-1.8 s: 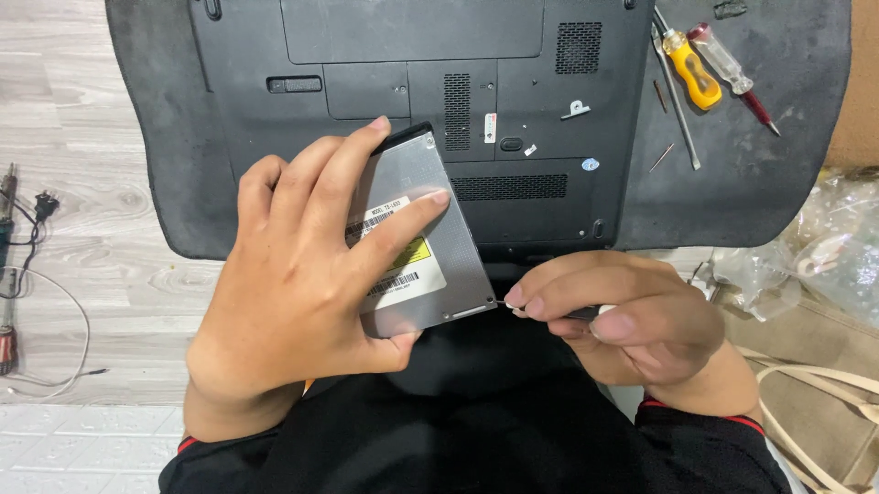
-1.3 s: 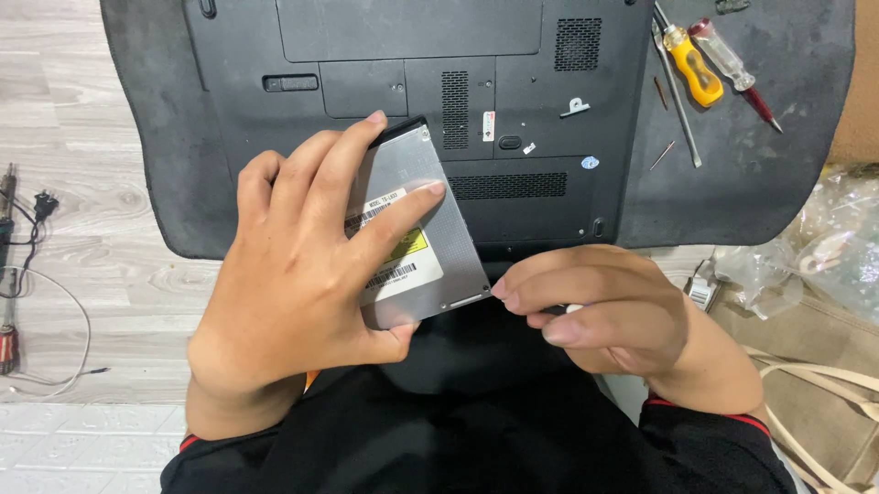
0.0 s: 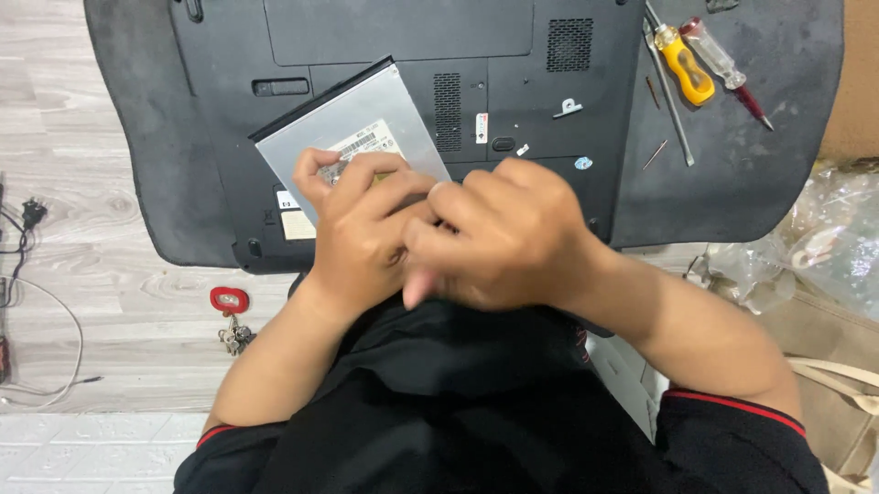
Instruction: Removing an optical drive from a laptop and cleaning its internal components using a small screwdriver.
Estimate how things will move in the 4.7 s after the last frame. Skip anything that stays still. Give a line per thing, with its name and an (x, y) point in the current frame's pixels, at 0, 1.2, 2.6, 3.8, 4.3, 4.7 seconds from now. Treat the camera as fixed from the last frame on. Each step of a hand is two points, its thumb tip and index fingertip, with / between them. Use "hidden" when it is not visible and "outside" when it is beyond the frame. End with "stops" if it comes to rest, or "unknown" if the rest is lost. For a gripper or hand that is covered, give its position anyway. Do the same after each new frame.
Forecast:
silver optical drive: (357, 165) (359, 157) (347, 153) (380, 140) stops
small black screwdriver with blue cap: hidden (620, 175) (508, 107) (549, 132) stops
left hand: (431, 201)/(433, 220) (455, 188)/(452, 190) (431, 214)/(427, 182) (447, 238)/(405, 134) (448, 220)/(406, 138) (445, 213)/(406, 140)
right hand: (396, 300)/(437, 237) (656, 174)/(661, 156) (498, 107)/(499, 103) (533, 117)/(534, 123) (539, 121)/(537, 128) (540, 118)/(541, 129)

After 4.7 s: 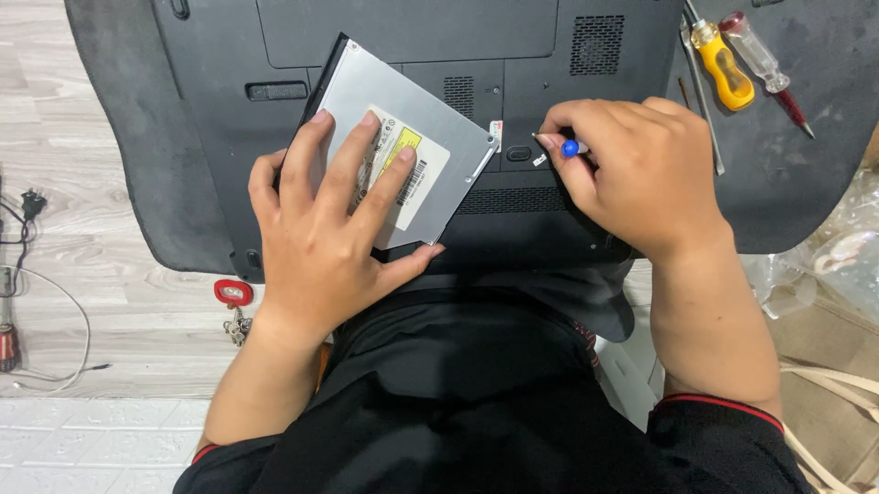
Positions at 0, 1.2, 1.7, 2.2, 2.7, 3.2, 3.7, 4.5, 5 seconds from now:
silver optical drive: (382, 155) (381, 153) (382, 154) (373, 158) (354, 155) (349, 156) stops
small black screwdriver with blue cap: (562, 144) (574, 142) (681, 138) (712, 152) (732, 198) (521, 190) (504, 195) (486, 196) hidden
left hand: (450, 233)/(408, 155) (444, 237)/(404, 160) (456, 237)/(414, 151) (415, 228)/(420, 166) (447, 227)/(431, 176) (452, 198)/(439, 181) (452, 203)/(437, 180) (451, 204)/(438, 182) (447, 217)/(438, 179)
right hand: (556, 128)/(556, 139) (571, 125)/(568, 134) (654, 131)/(641, 118) (677, 136)/(662, 123) (775, 221)/(787, 164) (519, 190)/(516, 187) (513, 194)/(506, 202) (513, 209)/(472, 218) (457, 226)/(449, 225)

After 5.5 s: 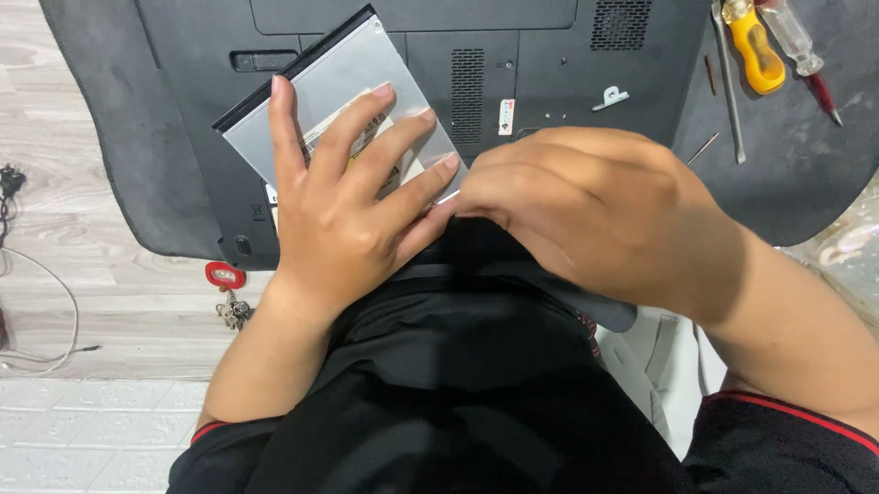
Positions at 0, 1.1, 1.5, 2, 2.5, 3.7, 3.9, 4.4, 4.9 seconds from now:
left hand: (467, 193)/(450, 165) (477, 194)/(438, 180) (484, 187)/(466, 178) (406, 167)/(470, 190) (478, 169)/(465, 186) (484, 156)/(476, 168) (428, 139)/(494, 163) (488, 160)/(479, 170) (475, 153)/(473, 161)
right hand: (482, 195)/(466, 197) (494, 203)/(448, 197) (464, 213)/(467, 176) (481, 226)/(418, 224) (491, 215)/(473, 217) (475, 189)/(476, 181) (513, 199)/(468, 219) (487, 194)/(484, 192) (473, 207)/(456, 189)

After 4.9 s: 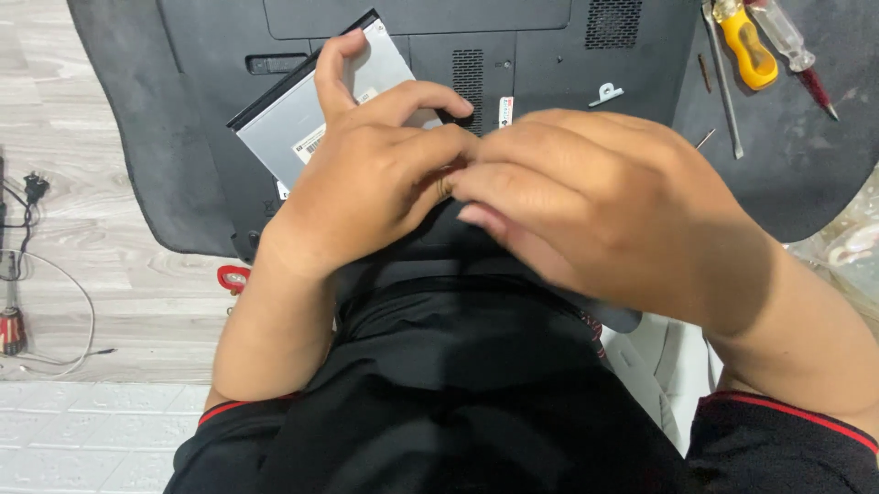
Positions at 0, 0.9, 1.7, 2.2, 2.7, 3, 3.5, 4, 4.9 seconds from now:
silver optical drive: (354, 129) (357, 136) (323, 123) (347, 118) (366, 137) (363, 139) (356, 136) stops
small black screwdriver with blue cap: hidden (497, 179) hidden hidden (625, 221) (533, 194) (503, 195) (497, 195) (475, 193)
left hand: (475, 150)/(474, 158) (471, 229)/(400, 66) (458, 84)/(439, 84) (431, 196)/(437, 107) (411, 219)/(409, 107) (450, 243)/(433, 107) (464, 185)/(451, 171) stops
right hand: (472, 197)/(456, 181) (545, 197)/(484, 203) (511, 186)/(503, 137) (487, 152)/(496, 122) (639, 222)/(680, 204) (545, 190)/(548, 204) (518, 193)/(505, 214) (515, 193)/(501, 221) (481, 202)/(471, 208)

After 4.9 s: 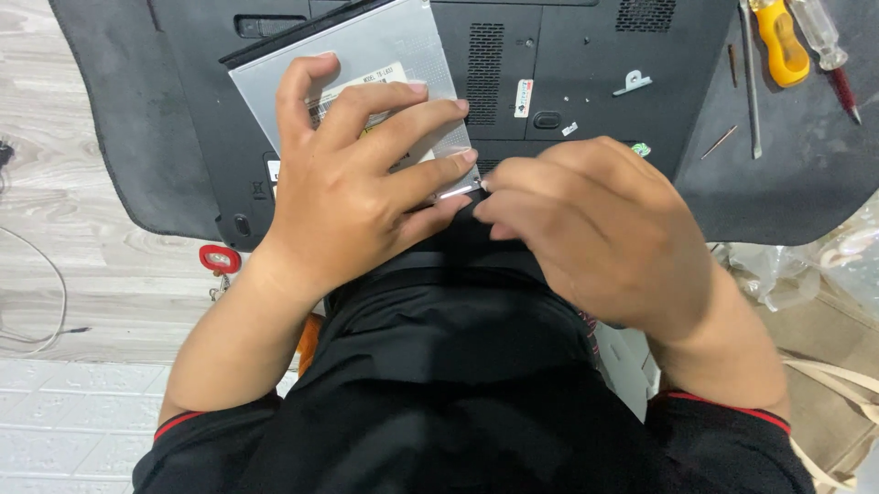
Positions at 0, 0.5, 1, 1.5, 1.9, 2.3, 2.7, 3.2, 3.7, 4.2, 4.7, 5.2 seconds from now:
small black screwdriver with blue cap: (494, 185) (497, 200) (500, 215) (489, 192) (498, 202) (507, 214) hidden hidden hidden hidden hidden hidden
left hand: (479, 178)/(461, 155) (477, 189)/(472, 148) (474, 165)/(478, 197) (517, 186)/(475, 175) (467, 171)/(471, 188) (498, 176)/(493, 201) (474, 143)/(502, 179) (466, 138)/(475, 182) (457, 138)/(480, 179) (459, 142)/(479, 180) (482, 161)/(508, 181) (448, 142)/(446, 197)
right hand: (501, 196)/(488, 203) (519, 214)/(487, 216) (452, 223)/(456, 175) (488, 232)/(450, 201) (511, 239)/(459, 222) (519, 236)/(490, 235) (516, 220)/(474, 226) (522, 189)/(466, 210) (519, 184)/(465, 200) (518, 193)/(467, 202) (515, 209)/(469, 227) (498, 225)/(461, 238)

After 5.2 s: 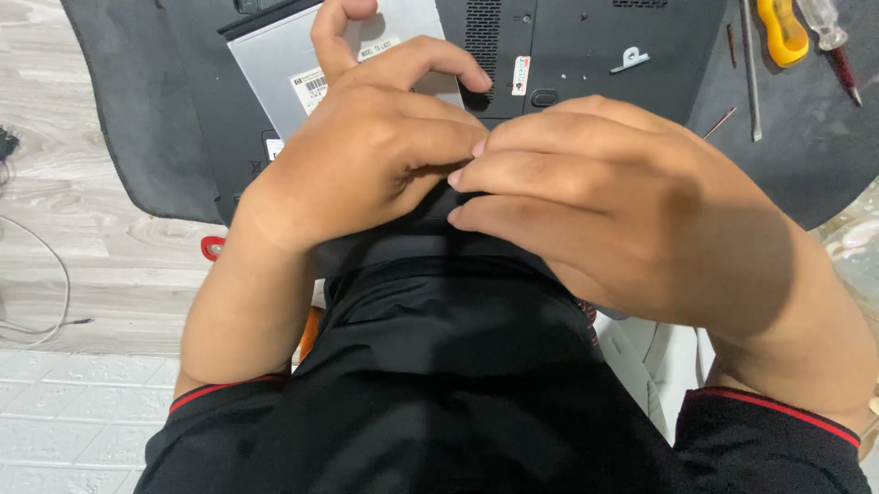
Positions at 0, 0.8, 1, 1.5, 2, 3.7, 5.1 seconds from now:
silver optical drive: (354, 85) (356, 83) (356, 81) (354, 81) (352, 82) (336, 95) (341, 109)
small black screwdriver with blue cap: hidden hidden hidden hidden (519, 149) (647, 209) (489, 183)
left hand: (449, 120)/(446, 175) (506, 148)/(482, 155) (468, 125)/(492, 158) (485, 134)/(495, 146) (495, 138)/(500, 136) (386, 177)/(429, 174) (447, 168)/(432, 147)
right hand: (497, 196)/(461, 209) (489, 163)/(483, 152) (514, 169)/(477, 181) (542, 149)/(477, 151) (537, 126)/(517, 117) (621, 176)/(641, 164) (505, 176)/(503, 196)

